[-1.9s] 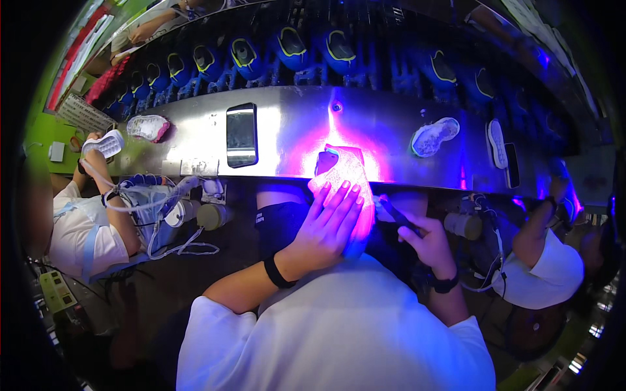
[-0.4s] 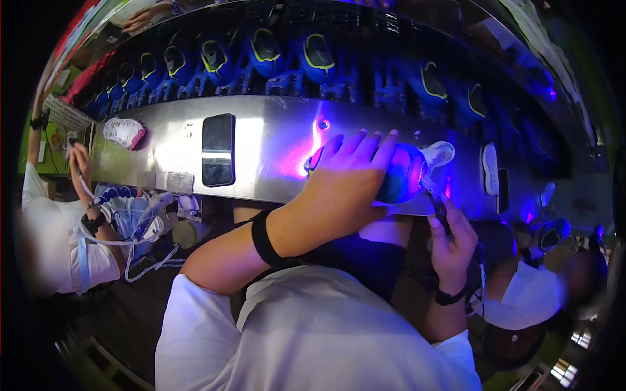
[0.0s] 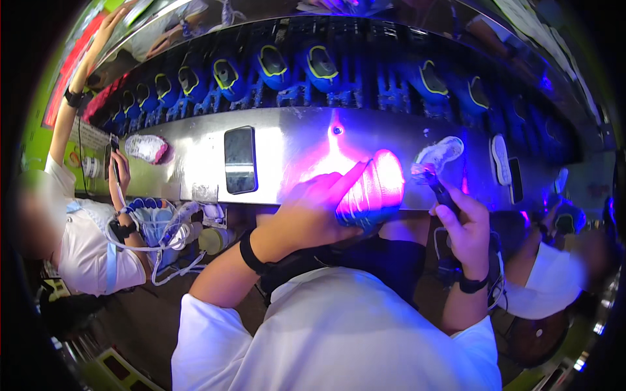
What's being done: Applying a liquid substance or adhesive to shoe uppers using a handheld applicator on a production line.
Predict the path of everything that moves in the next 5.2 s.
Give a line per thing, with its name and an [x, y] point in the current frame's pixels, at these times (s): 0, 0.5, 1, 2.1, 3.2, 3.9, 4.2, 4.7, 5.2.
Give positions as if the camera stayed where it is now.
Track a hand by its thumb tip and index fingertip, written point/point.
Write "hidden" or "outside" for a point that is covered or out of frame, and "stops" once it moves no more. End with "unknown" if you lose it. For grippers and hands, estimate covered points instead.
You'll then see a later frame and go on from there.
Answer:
black handheld applicator brush: [440, 194] [443, 231] [439, 261] [459, 244] [474, 237] [490, 245] [483, 255] [479, 257] [485, 236]
blue shoe upper with yellow trim: [367, 194] [390, 235] [395, 232] [391, 246] [424, 224] [441, 225] [366, 283] [333, 282] [443, 216]
left hand: [355, 229]/[365, 162] [379, 273]/[379, 203] [403, 243]/[377, 198] [361, 228]/[392, 241] [384, 230]/[412, 190] [415, 229]/[446, 232] [350, 247]/[325, 242] [333, 250]/[299, 243] [422, 222]/[451, 231]
right hand: [438, 206]/[441, 179] [440, 248]/[439, 222] [434, 273]/[431, 255] [466, 258]/[464, 234] [468, 253]/[470, 228] [489, 258]/[498, 231] [477, 270]/[482, 241] [474, 266]/[478, 238] [488, 253]/[493, 226]

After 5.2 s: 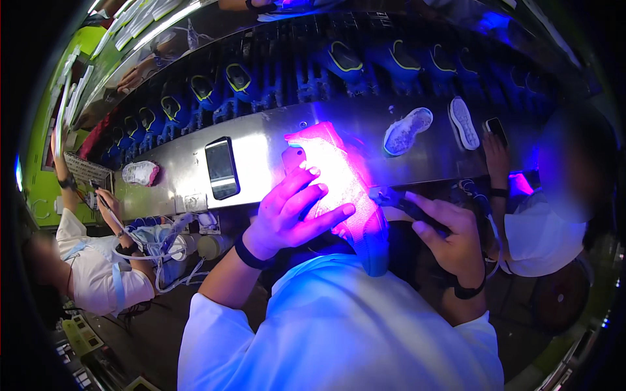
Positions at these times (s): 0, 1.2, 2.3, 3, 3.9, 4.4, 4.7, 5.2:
black handheld applicator brush: [406, 207] [381, 225] [426, 216] [328, 169] [373, 177] [405, 203] [401, 186] [375, 194]
blue shoe upper with yellow trim: [342, 194] [310, 202] [391, 124] [204, 92] [199, 102] stops
blue shoe upper with yellow trim: [404, 59] [404, 59] [404, 59] [404, 59] [404, 59] [311, 59] [303, 83] [250, 185]
left hand: [329, 204]/[350, 207] [285, 218]/[300, 200] [378, 115]/[378, 90] [214, 60]/[211, 56] [303, 82]/[301, 71] [329, 53]/[289, 59] [303, 85]/[303, 83] [274, 203]/[273, 166]
right hand: [418, 226]/[413, 195] [381, 246]/[375, 218] [419, 227]/[426, 204] [320, 188]/[332, 170] [367, 200]/[373, 176] [394, 218]/[402, 199] [391, 209]/[398, 190] [365, 218]/[372, 197]

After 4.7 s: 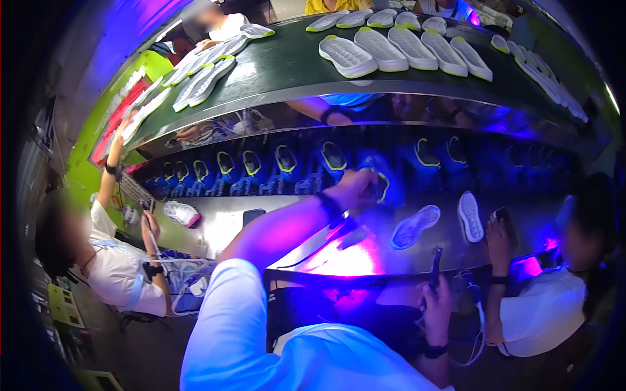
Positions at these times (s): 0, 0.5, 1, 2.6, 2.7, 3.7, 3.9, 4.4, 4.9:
black handheld applicator brush: [435, 270] [416, 274] [387, 282] [351, 294] [354, 297] [390, 302] [394, 284] [379, 260] [375, 266]
blue shoe upper with yellow trim: [375, 182] [338, 246] [345, 254] [332, 283] [333, 283] [357, 265] [365, 258] [369, 242] [361, 272]
left hand: [373, 182]/[371, 179] [335, 271]/[341, 242] [316, 278]/[314, 248] [312, 305]/[317, 286] [313, 305]/[319, 286] [363, 282]/[356, 249] [368, 273]/[354, 234] [324, 254]/[327, 216] [324, 306]/[330, 256]
right hand: [426, 286]/[432, 273] [407, 291]/[414, 277] [382, 294]/[388, 275] [351, 302]/[351, 289] [352, 306]/[352, 294] [383, 312]/[389, 296] [390, 294]/[395, 279] [372, 269]/[375, 254] [373, 281]/[373, 259]

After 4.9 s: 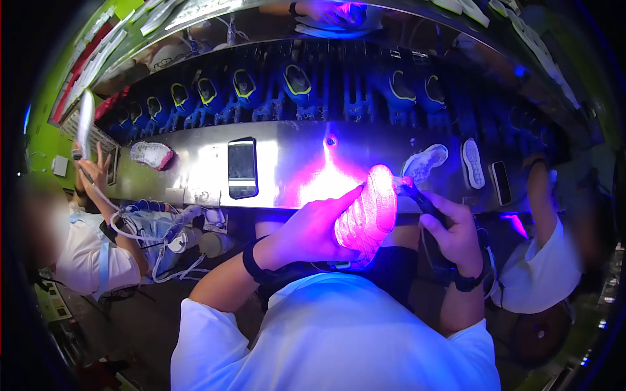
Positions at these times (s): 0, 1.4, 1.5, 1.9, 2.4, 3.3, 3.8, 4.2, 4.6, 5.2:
black handheld applicator brush: [423, 202] [423, 258] [422, 264] [440, 256] [444, 227] [409, 241] [424, 264] [441, 221] [445, 199] [443, 193]
blue shoe upper with yellow trim: [368, 211] [355, 222] [355, 225] [366, 235] [368, 220] [339, 220] [356, 209] [333, 150] [307, 97] [340, 85]
blue shoe upper with yellow trim: [401, 90] [401, 90] [401, 90] [401, 90] [401, 90] [401, 90] [401, 90] [401, 90] [401, 90] [364, 75]
left hand: [359, 259]/[362, 189] [361, 223]/[357, 197] [360, 225]/[355, 199] [354, 220]/[369, 228] [347, 212]/[387, 231] [336, 240]/[334, 194] [378, 245]/[371, 183] [338, 138]/[326, 124] [311, 63]/[306, 55] [372, 98]/[362, 60]
right hand: [421, 221]/[420, 193] [425, 272]/[416, 251] [424, 279]/[417, 257] [438, 269]/[439, 245] [444, 240]/[442, 215] [414, 255]/[413, 226] [421, 277]/[418, 255] [435, 235]/[434, 218] [439, 217]/[442, 197] [437, 210]/[440, 192]

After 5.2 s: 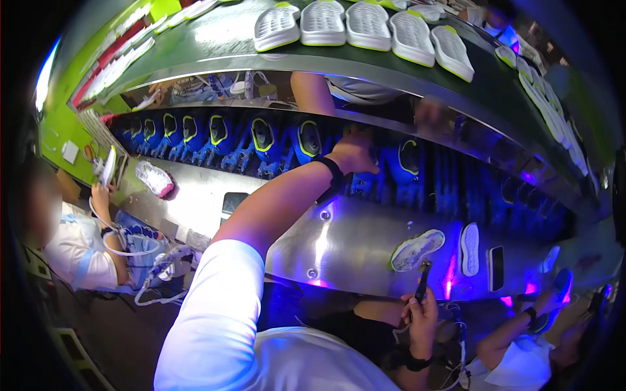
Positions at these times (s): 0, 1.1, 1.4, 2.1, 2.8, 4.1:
black handheld applicator brush: [422, 283] [438, 292] [436, 310] [342, 284] [336, 321] [370, 349]
blue shoe upper with yellow trim: [362, 156] [387, 299] [325, 297] [290, 297] [292, 293] [330, 318]
left hand: [373, 174]/[371, 131] [333, 293]/[362, 265] [347, 283]/[363, 267] [298, 334]/[295, 309] [286, 326]/[294, 312] [344, 331]/[352, 301]
right hand: [412, 299]/[419, 281] [429, 306]/[438, 290] [423, 325]/[438, 304] [346, 294]/[347, 276] [333, 330]/[335, 311] [362, 361]/[366, 338]

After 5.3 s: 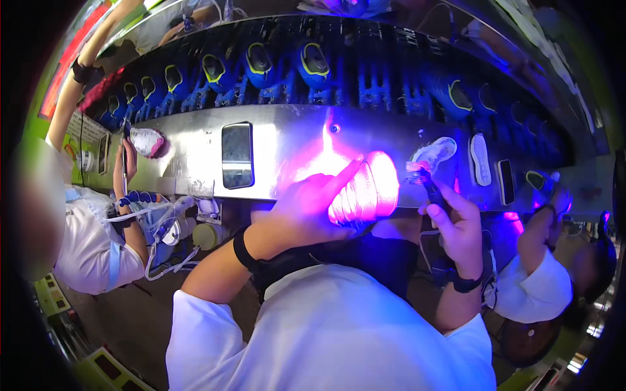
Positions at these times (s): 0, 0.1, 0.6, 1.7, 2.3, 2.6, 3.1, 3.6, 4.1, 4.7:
black handheld applicator brush: [432, 193] [426, 202] [440, 213] [419, 269] [442, 240] [429, 222] [394, 245] [394, 235] [459, 226] [456, 205]
blue shoe upper with yellow trim: [360, 191] [370, 210] [388, 218] [353, 229] [368, 231] [360, 215] [332, 234] [334, 211] [410, 209] [330, 84]
left hand: [348, 232]/[359, 159] [360, 254]/[368, 177] [384, 242]/[374, 189] [357, 227]/[352, 193] [340, 208]/[366, 223] [333, 204]/[370, 232] [302, 210]/[334, 239] [328, 242]/[334, 171] [406, 265]/[401, 165] [345, 65]/[322, 65]
right hand: [426, 209]/[428, 180] [424, 219]/[424, 187] [440, 228]/[441, 205] [417, 281]/[415, 259] [447, 254]/[444, 227] [431, 234]/[426, 208] [384, 249]/[382, 226] [395, 246]/[394, 218] [452, 243]/[464, 208] [449, 228]/[454, 204]

